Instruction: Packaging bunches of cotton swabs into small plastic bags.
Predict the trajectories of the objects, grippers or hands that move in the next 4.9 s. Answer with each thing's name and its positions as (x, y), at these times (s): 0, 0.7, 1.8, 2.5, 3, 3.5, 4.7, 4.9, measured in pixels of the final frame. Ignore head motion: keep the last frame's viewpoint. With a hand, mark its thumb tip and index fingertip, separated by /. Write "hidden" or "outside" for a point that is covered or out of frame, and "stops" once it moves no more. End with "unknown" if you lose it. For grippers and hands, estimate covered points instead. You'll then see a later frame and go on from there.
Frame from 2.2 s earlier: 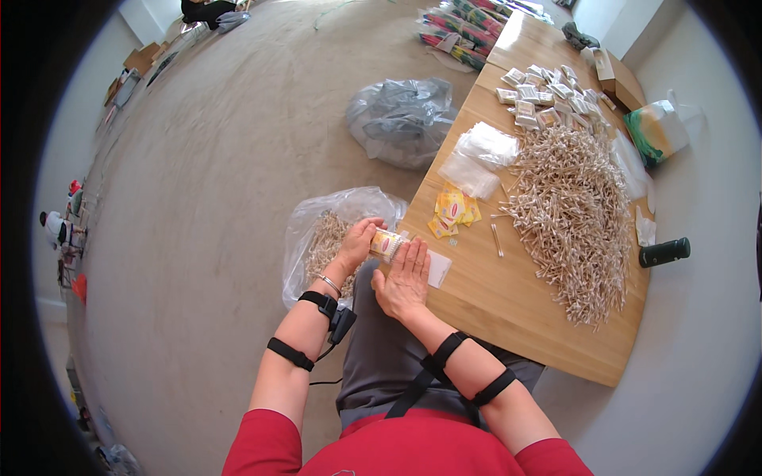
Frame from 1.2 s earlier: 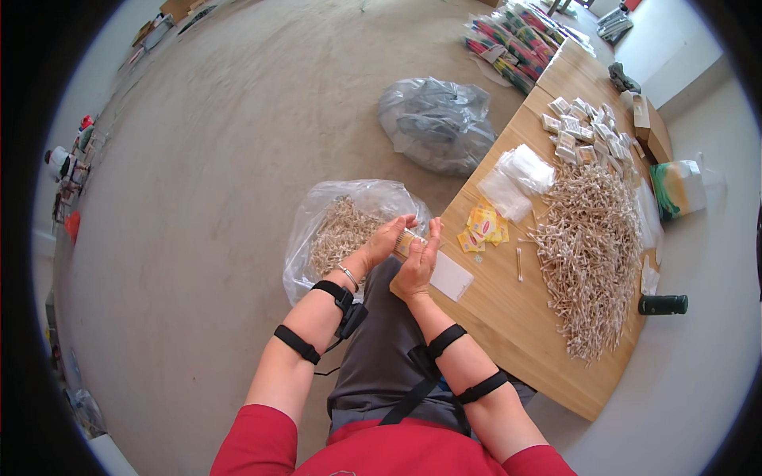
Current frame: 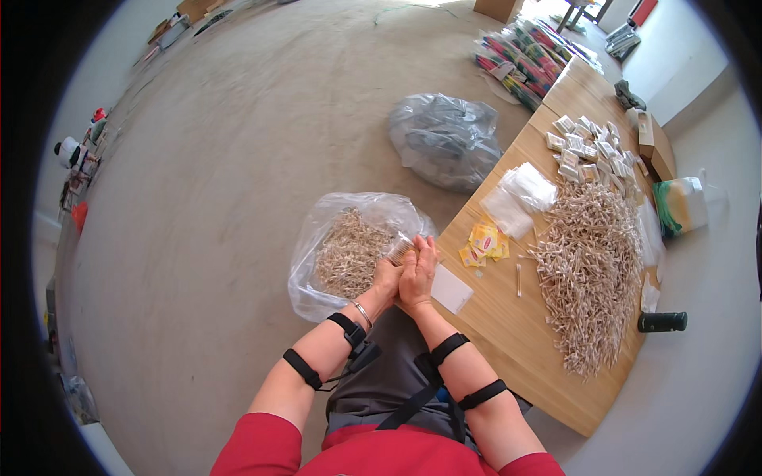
filled cotton swab packet with yellow label: (402, 251) (398, 250) (406, 247) (378, 232) (428, 252) (476, 323) (492, 330) (493, 331)
left hand: (417, 257)/(416, 251) (407, 253)/(410, 255) (411, 241)/(415, 249) (369, 211)/(371, 221) (421, 238)/(426, 242) (485, 341)/(496, 330) (500, 344)/(504, 340) (499, 347)/(502, 343)
right hand: (409, 253)/(416, 236) (408, 251)/(417, 235) (409, 253)/(421, 235) (405, 228)/(419, 217) (446, 234)/(437, 241) (480, 312)/(490, 307) (505, 340)/(514, 338) (508, 339)/(520, 335)

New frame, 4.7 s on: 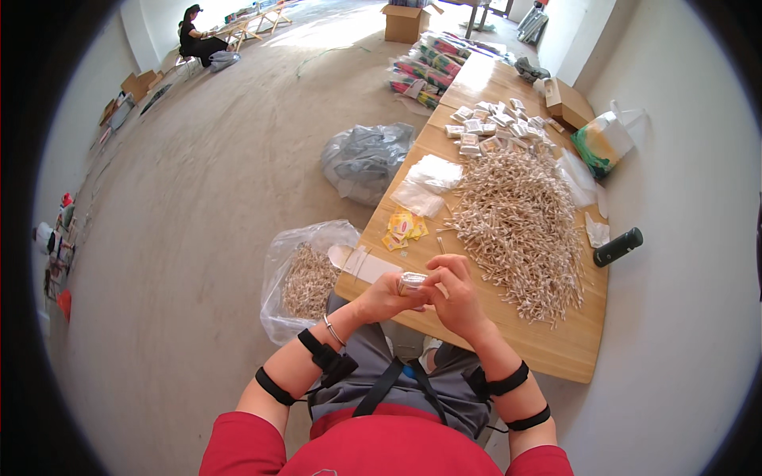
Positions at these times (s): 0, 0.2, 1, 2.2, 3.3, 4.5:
filled cotton swab packet with yellow label: (412, 284) (413, 286) (420, 294) stops

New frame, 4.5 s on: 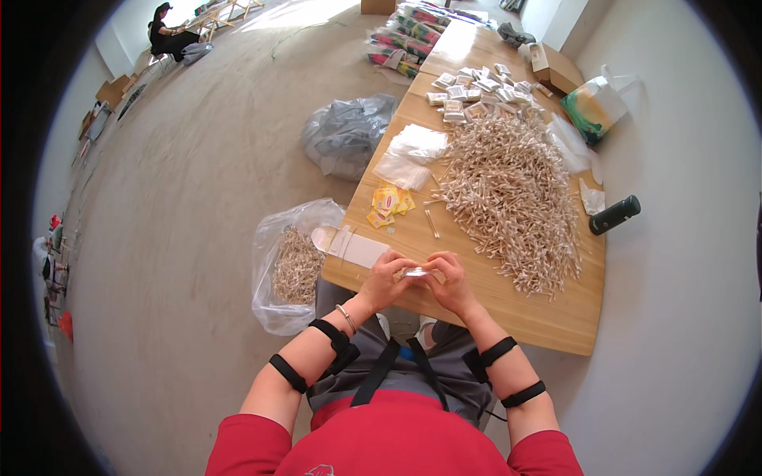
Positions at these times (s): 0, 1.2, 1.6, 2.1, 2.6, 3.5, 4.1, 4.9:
filled cotton swab packet with yellow label: (416, 273) (420, 271) (415, 273) (417, 271) (417, 270) (416, 268) (418, 269) (428, 284)
left hand: (414, 276)/(414, 263) (408, 270)/(406, 263) (408, 271)/(408, 266) (410, 267)/(408, 264) (415, 268)/(413, 260) (407, 270)/(411, 266) (404, 274)/(412, 270) (418, 286)/(429, 275)

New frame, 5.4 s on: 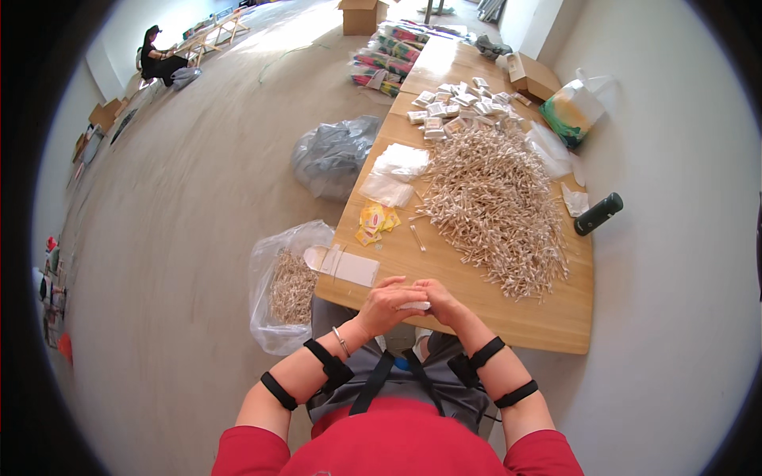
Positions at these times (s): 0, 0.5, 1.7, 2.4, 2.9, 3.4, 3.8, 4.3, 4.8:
filled cotton swab packet with yellow label: (416, 305) (436, 285) hidden hidden hidden hidden hidden hidden hidden
small empty clear plastic bag: hidden hidden (396, 197) (406, 201) (406, 206) (367, 238) (351, 237) (336, 241) (327, 238)
left hand: (421, 314)/(425, 300) (382, 305)/(385, 274) (394, 313)/(391, 272) (396, 312)/(393, 270) (396, 310)/(394, 269) (376, 261)/(375, 248) (348, 256)/(348, 254) (340, 253)/(332, 245) (329, 257)/(324, 255)
right hand: (412, 286)/(410, 289) (450, 267)/(450, 275) (402, 212)/(400, 212) (423, 199)/(425, 198) (419, 202)/(422, 201) (378, 251)/(379, 250) (350, 259)/(354, 257) (347, 257)/(353, 256) (336, 249)/(343, 250)

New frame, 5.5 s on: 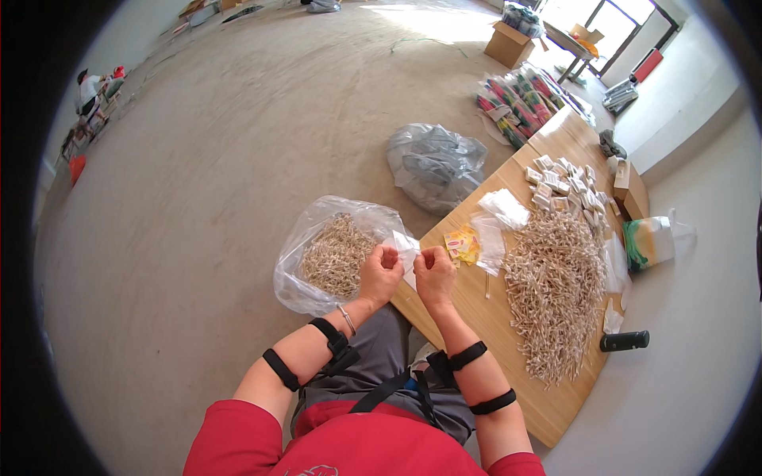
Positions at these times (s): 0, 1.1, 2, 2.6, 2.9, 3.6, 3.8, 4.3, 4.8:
small empty clear plastic bag: (405, 249) (384, 244) (379, 239) (384, 244) (388, 244) stops
small bunch of cotton swabs: (488, 286) (488, 286) (488, 286) (488, 286) (488, 286) (484, 288) (474, 293) (467, 313) (467, 315)
left hand: (401, 259)/(395, 254) (372, 243)/(372, 245) (386, 255)/(381, 252) (390, 263)/(382, 256) (396, 268)/(384, 256) (388, 261)/(365, 244) (398, 264)/(395, 239) (450, 311)/(452, 309) (453, 313)/(454, 311)
right hand: (417, 256)/(420, 257) (396, 240)/(400, 241) (404, 242)/(404, 236) (408, 246)/(408, 245) (410, 247)/(411, 243) (484, 299)/(488, 299) (474, 302)/(475, 303) (523, 352)/(546, 357) (492, 320)/(516, 306)

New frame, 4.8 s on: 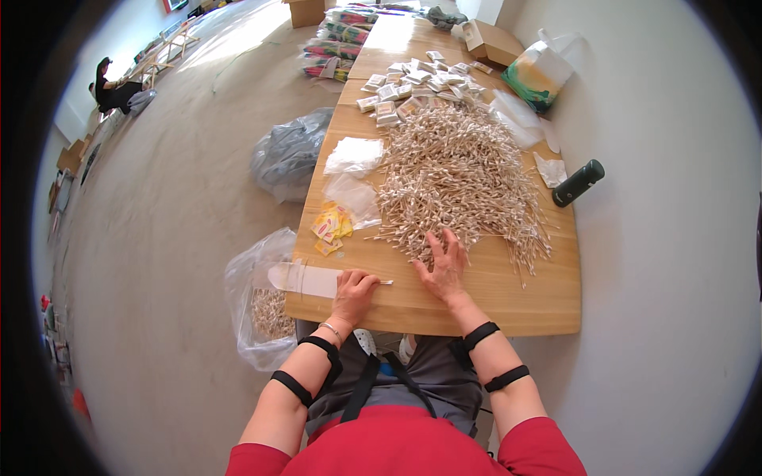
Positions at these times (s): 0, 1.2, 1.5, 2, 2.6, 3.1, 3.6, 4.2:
right hand: (418, 262)/(430, 234) (439, 257)/(439, 243) (430, 254)/(435, 243) (393, 233)/(405, 225) (405, 260)/(409, 250) (395, 279)/(397, 273) (411, 262)/(413, 251) (403, 272)/(402, 266)

